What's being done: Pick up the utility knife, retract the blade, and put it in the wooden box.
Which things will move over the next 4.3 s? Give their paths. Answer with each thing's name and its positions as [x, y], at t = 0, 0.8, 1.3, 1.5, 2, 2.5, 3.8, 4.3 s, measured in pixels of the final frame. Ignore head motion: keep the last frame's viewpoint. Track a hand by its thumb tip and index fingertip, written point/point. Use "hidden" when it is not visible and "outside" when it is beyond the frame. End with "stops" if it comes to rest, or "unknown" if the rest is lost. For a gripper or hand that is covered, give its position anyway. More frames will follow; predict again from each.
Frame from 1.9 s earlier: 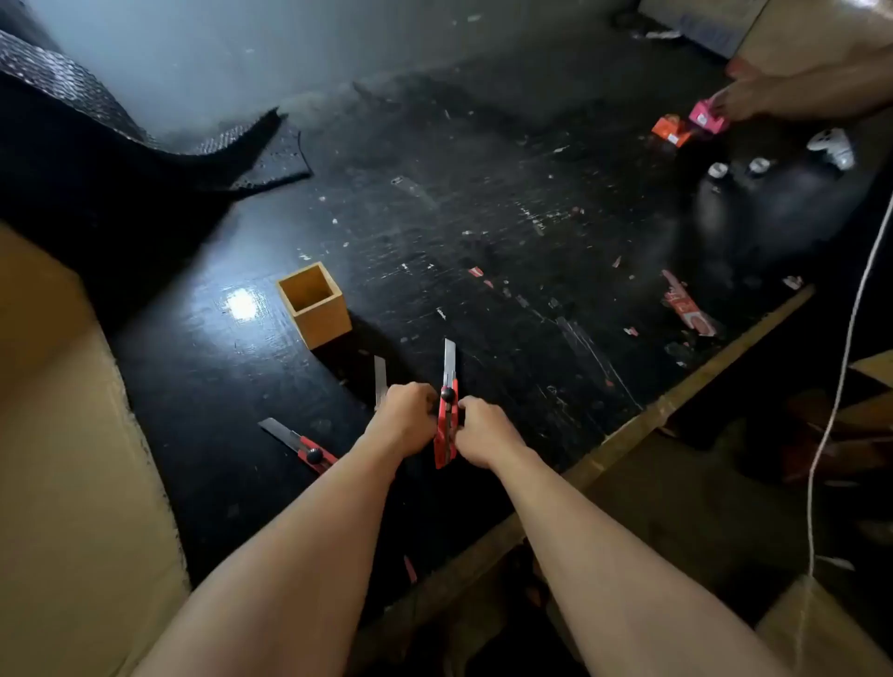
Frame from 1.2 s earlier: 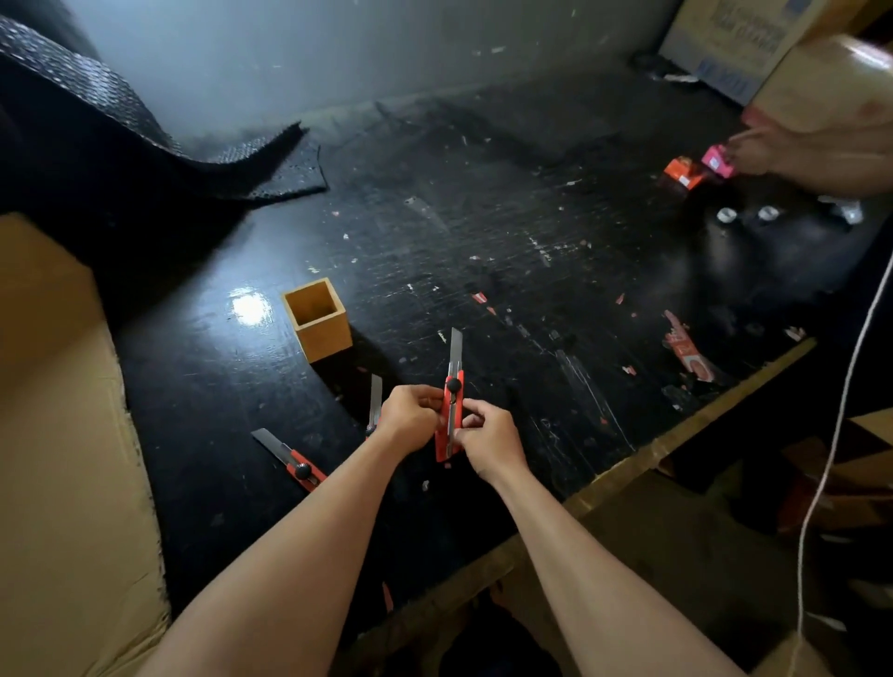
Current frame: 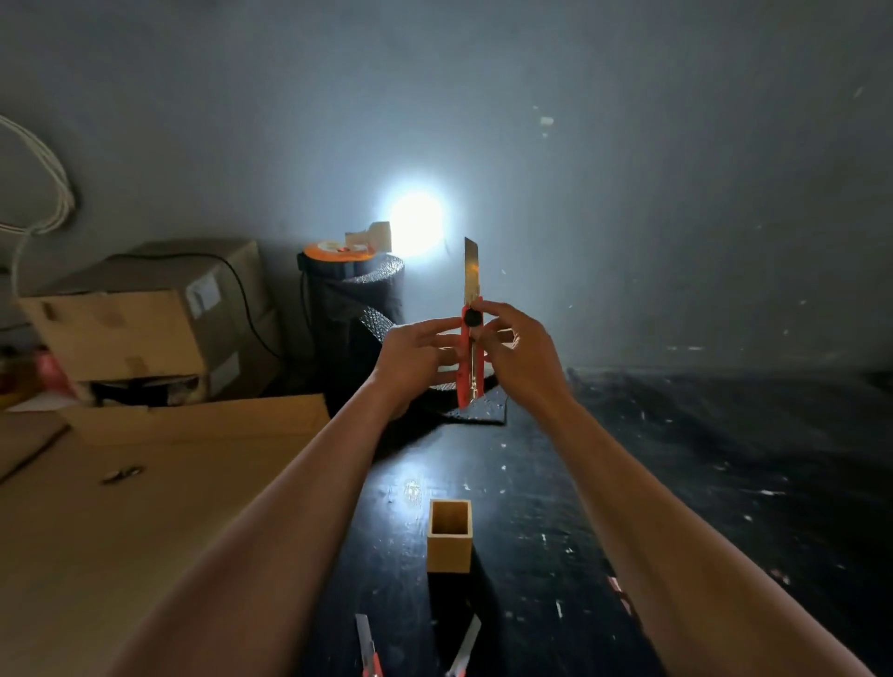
red utility knife: [470, 346] [476, 316] [482, 308] [482, 307] [477, 308] [470, 343] [455, 505] [455, 509]
left hand: [452, 366]/[464, 332] [466, 328]/[470, 297] [470, 318]/[475, 287] [471, 319]/[477, 287] [460, 323]/[471, 290] [457, 356]/[462, 326] [449, 534]/[428, 494] [449, 532]/[426, 495]
right hand: [480, 324]/[470, 305] [482, 344]/[477, 334] [480, 338]/[479, 328] [478, 348]/[481, 333] [477, 340]/[478, 329] [483, 328]/[486, 310] [465, 494]/[460, 490] [474, 491]/[473, 481]

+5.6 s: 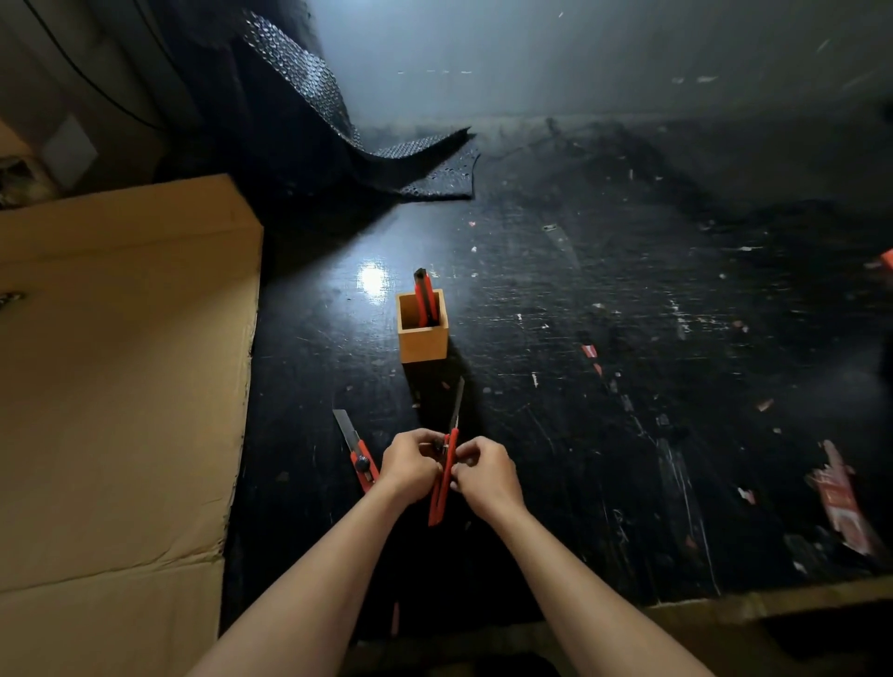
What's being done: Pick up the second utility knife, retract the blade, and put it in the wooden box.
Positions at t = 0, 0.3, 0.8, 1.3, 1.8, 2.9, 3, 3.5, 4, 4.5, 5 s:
red utility knife: [445, 466] [459, 422] [437, 245] [424, 86] [442, 105] [416, 43] [421, 45] [421, 20] [420, 26] [399, 76] [416, 178]
left hand: [439, 472]/[449, 443] [458, 417]/[460, 390] [423, 258]/[436, 214] [406, 128]/[416, 75] [417, 129]/[423, 77] [402, 84]/[405, 24] [405, 82]/[407, 21] [401, 56]/outside [404, 56]/outside [389, 95]/[383, 40] [405, 193]/[403, 155]
right hand: [457, 469]/[453, 455] [460, 414]/[463, 404] [447, 235]/[446, 224] [430, 43]/[415, 22] [452, 81]/[439, 55] [431, 132]/[417, 110] [431, 138]/[420, 119] [423, 103]/[441, 76] [433, 101]/[417, 78] [417, 133]/[397, 111] [412, 129]/[413, 120]

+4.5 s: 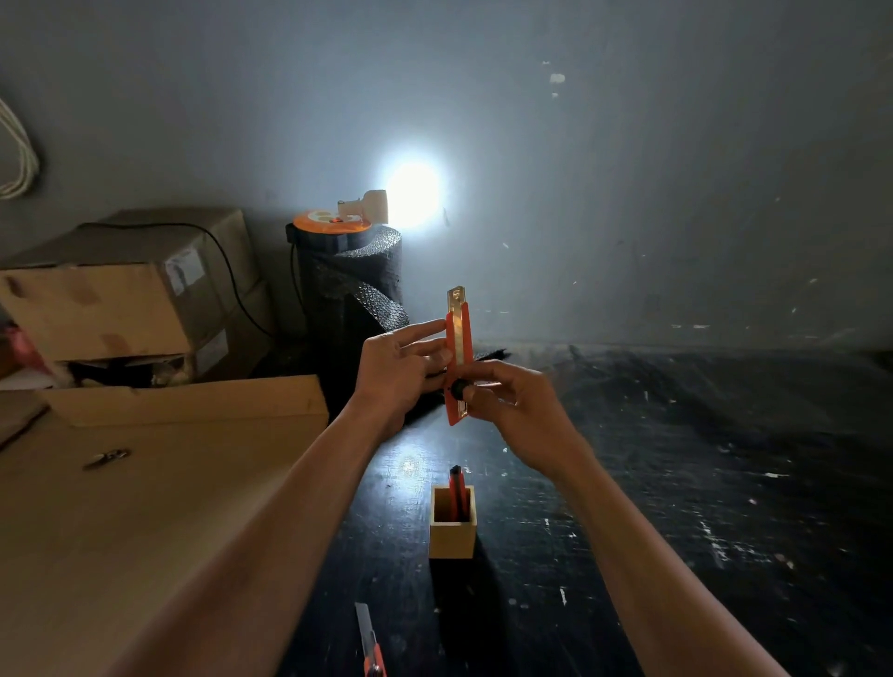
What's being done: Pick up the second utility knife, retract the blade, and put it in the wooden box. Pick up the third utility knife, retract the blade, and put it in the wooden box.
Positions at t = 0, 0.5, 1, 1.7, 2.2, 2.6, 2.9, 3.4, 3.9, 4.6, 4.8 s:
red utility knife: [458, 355] [462, 405] [453, 450] [450, 499] [457, 495] stops
red utility knife: [373, 660] [373, 660] [373, 660] [373, 660] [373, 660] [373, 660] outside outside [417, 563] [472, 407] [472, 390]
left hand: [450, 358]/[450, 328] [452, 412]/[453, 386] [436, 504]/[423, 470] [436, 524]/[436, 493] [432, 525]/[422, 499] [375, 613]/[385, 582] outside outside [416, 579]/[420, 544] [454, 414]/[461, 372] [459, 399]/[464, 356]
right hand: [465, 383]/[454, 369] [462, 372]/[463, 365] [456, 423]/[455, 414] [446, 464]/[445, 465] [461, 467]/[454, 455] [425, 559]/[423, 552] outside/[395, 668] outside [431, 566]/[433, 546] [482, 380]/[480, 347] [479, 357]/[472, 339]

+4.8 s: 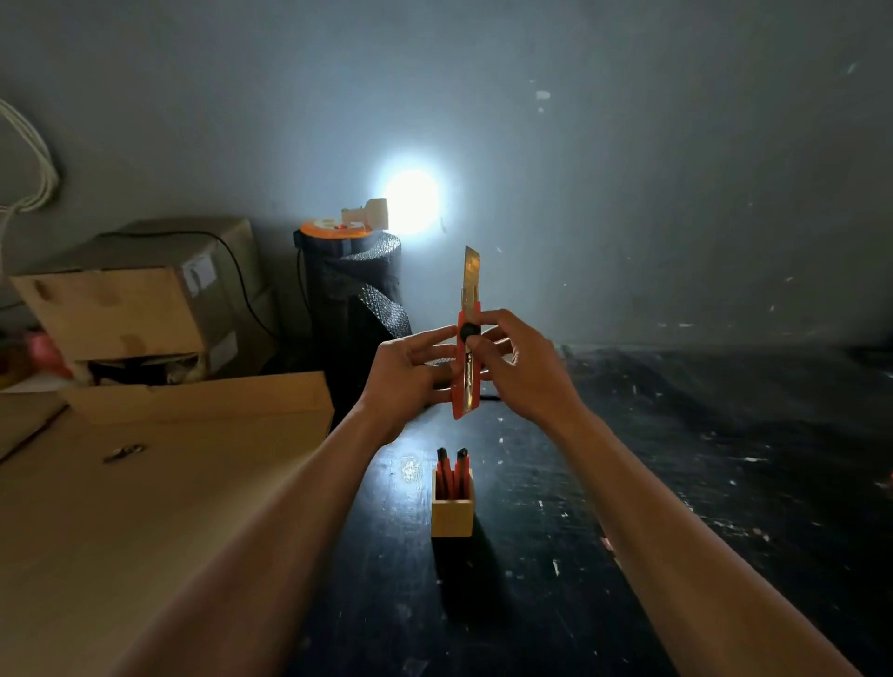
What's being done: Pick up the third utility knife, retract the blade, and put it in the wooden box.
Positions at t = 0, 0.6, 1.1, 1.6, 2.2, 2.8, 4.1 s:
red utility knife: [467, 350] [459, 332] [471, 334] [469, 328] [466, 331] [460, 344] [459, 457]
left hand: [457, 371]/[461, 335] [450, 348]/[453, 320] [463, 347]/[463, 321] [461, 345]/[463, 316] [457, 346]/[456, 318] [450, 360]/[451, 333] [446, 490]/[429, 468]
right hand: [474, 333]/[467, 318] [465, 354]/[458, 350] [470, 367]/[463, 352] [469, 360]/[469, 341] [465, 359]/[469, 340] [467, 364]/[453, 352] [466, 442]/[464, 435]

